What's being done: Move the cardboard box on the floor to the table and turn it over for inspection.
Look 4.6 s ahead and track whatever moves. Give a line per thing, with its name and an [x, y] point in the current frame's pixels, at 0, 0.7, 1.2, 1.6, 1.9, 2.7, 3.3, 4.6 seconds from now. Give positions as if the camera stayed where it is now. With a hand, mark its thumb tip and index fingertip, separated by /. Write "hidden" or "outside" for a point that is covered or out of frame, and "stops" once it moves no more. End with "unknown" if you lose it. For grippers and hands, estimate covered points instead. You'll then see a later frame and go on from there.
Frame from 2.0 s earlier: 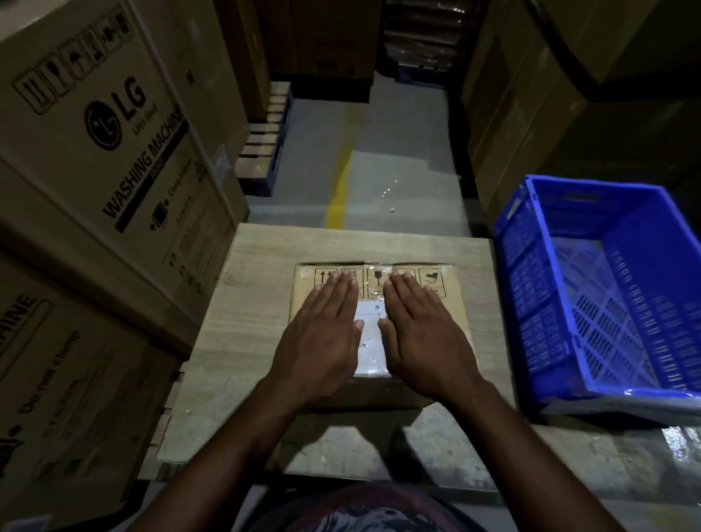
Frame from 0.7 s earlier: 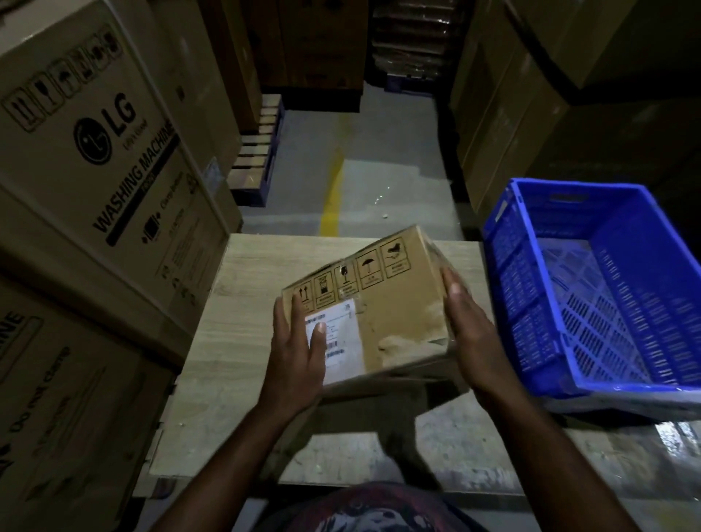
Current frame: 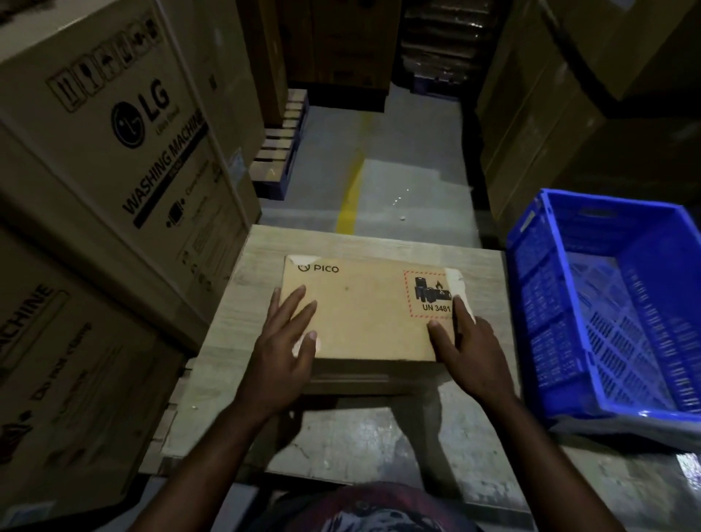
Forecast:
PICO cardboard box with white shipping labels: [375, 318] [383, 337] [384, 334] [384, 337] [384, 335] [385, 337] [413, 318] [388, 312]
left hand: [313, 331]/[315, 304] [330, 346]/[330, 312] [330, 348]/[331, 311] [367, 334]/[361, 299] [368, 336]/[361, 297] [343, 324]/[318, 283] [360, 329]/[310, 295] [345, 302]/[313, 256]
right hand: [433, 317]/[440, 300] [367, 343]/[373, 313] [349, 337]/[355, 305] [396, 330]/[402, 302] [399, 328]/[402, 300] [462, 325]/[476, 301] [498, 303]/[507, 275] [451, 304]/[481, 276]

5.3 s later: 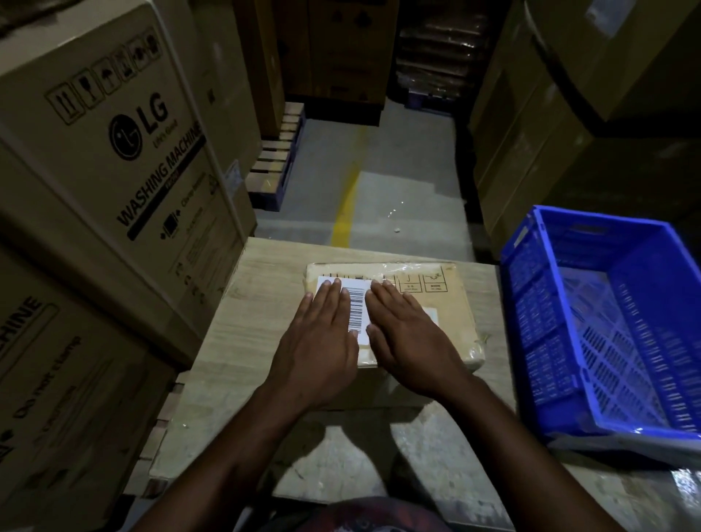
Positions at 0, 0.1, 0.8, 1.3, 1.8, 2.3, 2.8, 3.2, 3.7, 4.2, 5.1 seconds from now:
PICO cardboard box with white shipping labels: [390, 327] [390, 328] [385, 327] [387, 330] [381, 320] [340, 322] [360, 335] [358, 345] stops
left hand: [355, 329]/[346, 282] [364, 324]/[357, 280] [411, 318]/[402, 275] [356, 311]/[326, 267] [338, 318]/[304, 281] [307, 284]/[281, 248] [290, 332]/[261, 300] [318, 348]/[305, 308] [344, 366]/[340, 328] [342, 335]/[324, 292] [287, 303]/[249, 295]
right hand: [370, 324]/[369, 291] [379, 327]/[383, 284] [433, 301]/[429, 276] [445, 313]/[465, 278] [434, 300]/[438, 266] [392, 337]/[412, 307] [421, 335]/[441, 327] [413, 346]/[436, 308] [380, 359]/[378, 338] [382, 333]/[387, 297] [431, 304]/[456, 289]

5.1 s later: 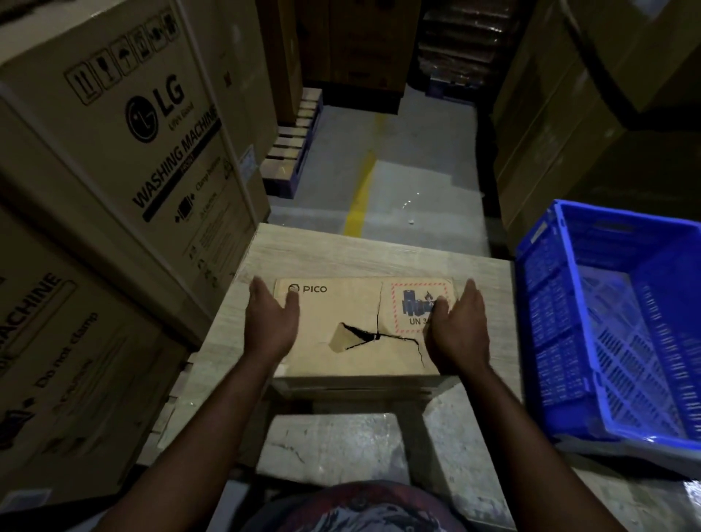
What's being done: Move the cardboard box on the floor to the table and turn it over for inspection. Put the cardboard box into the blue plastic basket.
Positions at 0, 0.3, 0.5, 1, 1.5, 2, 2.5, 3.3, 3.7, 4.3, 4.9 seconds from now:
PICO cardboard box with white shipping labels: [366, 335] [366, 339] [369, 338] [383, 332] [385, 337] [375, 342] [350, 383] [478, 510] outside outside outside
left hand: [294, 289]/[257, 279] [278, 283]/[296, 311] [276, 277]/[298, 300] [302, 347]/[300, 331] [325, 347]/[313, 298] [376, 321]/[373, 265] [328, 364]/[298, 332] [414, 520]/[375, 458] outside outside outside
right hand: [440, 296]/[467, 282] [447, 296]/[445, 301] [462, 295]/[459, 300] [460, 354]/[470, 363] [429, 380]/[462, 394] [378, 382]/[373, 387] [386, 412]/[396, 405] outside outside outside outside

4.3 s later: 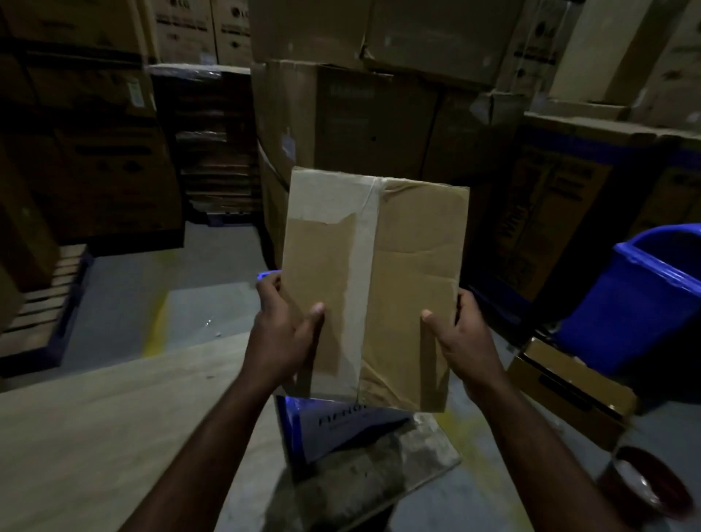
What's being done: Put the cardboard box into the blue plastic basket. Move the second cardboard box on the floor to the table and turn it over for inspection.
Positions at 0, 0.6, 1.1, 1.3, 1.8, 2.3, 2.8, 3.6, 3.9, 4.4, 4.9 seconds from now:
PICO cardboard box with white shipping labels: [370, 290] [369, 266] [343, 281] [337, 282] [327, 288] [320, 288] [317, 284] [316, 284] [316, 284] [316, 284] hidden
left hand: [321, 302]/[283, 270] [343, 284]/[315, 258] [314, 303]/[294, 288] [306, 307]/[288, 294] [290, 321]/[279, 314] [284, 330]/[273, 316] [280, 322]/[275, 318] [297, 327]/[283, 316] [329, 349]/[309, 341] [375, 505]/[352, 496] outside
right hand: [424, 305]/[440, 286] [422, 272]/[425, 253] [387, 288]/[389, 264] [377, 297]/[370, 280] [366, 310]/[362, 299] [359, 314]/[359, 299] [358, 311]/[359, 297] [362, 308]/[370, 282] [382, 345]/[390, 314] [404, 477]/[385, 433] outside

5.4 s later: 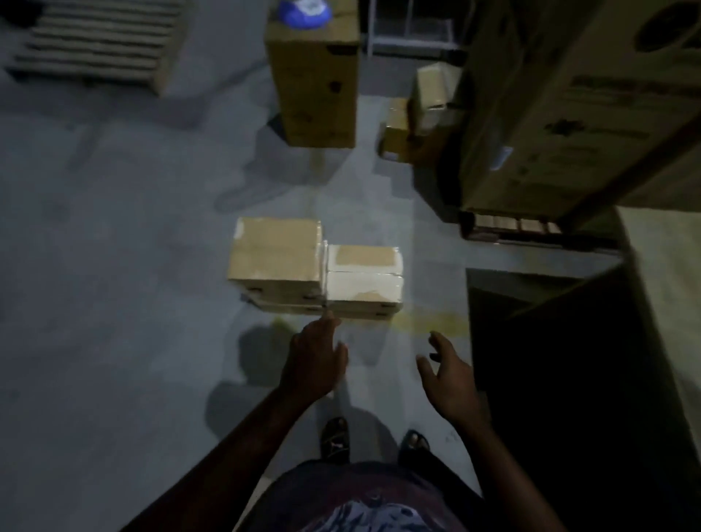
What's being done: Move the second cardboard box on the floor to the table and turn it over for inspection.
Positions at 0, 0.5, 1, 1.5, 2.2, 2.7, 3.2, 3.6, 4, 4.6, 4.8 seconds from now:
PICO cardboard box with star-shaped puncture: [277, 259] [277, 259] [277, 259] [283, 252] [291, 253] [340, 220] [500, 262] [634, 326] outside outside outside
left hand: [344, 346]/[335, 331] [269, 285]/[259, 281] [247, 238]/[236, 236] [237, 244]/[227, 242] [249, 225]/[237, 228] [285, 184]/[284, 182] [461, 204]/[457, 196] [631, 243]/[631, 230] outside outside outside
right hand: [420, 358]/[434, 334] [343, 268]/[352, 252] [309, 234]/[325, 226] [306, 242]/[325, 242] [310, 233]/[319, 238] [379, 205]/[385, 203] [558, 308]/[592, 291] outside outside outside outside

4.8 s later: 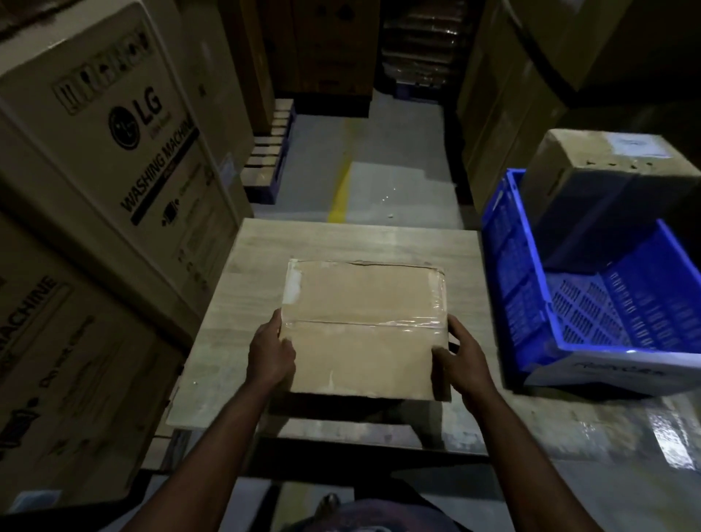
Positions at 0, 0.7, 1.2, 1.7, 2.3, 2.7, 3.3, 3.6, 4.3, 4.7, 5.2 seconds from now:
PICO cardboard box with star-shaped puncture: [365, 329] [364, 314] [362, 305] [355, 305] [356, 281] [356, 287] [357, 305] [356, 292] [357, 295] [358, 295] [361, 290]
left hand: [286, 338]/[279, 309] [293, 312]/[281, 297] [270, 268]/[290, 302] [284, 279]/[286, 283] [292, 248]/[296, 269] [261, 297]/[288, 297] [298, 294]/[294, 302] [300, 286]/[297, 292] [275, 292]/[278, 311] [274, 279]/[283, 285] [289, 261]/[289, 274]
right hand: [435, 348]/[436, 312] [432, 322]/[442, 318] [454, 302]/[437, 313] [424, 291]/[430, 290] [419, 254]/[415, 270] [433, 314]/[418, 310] [416, 308]/[423, 287] [415, 298]/[422, 285] [428, 319]/[418, 315] [440, 289]/[438, 272] [437, 271]/[432, 271]

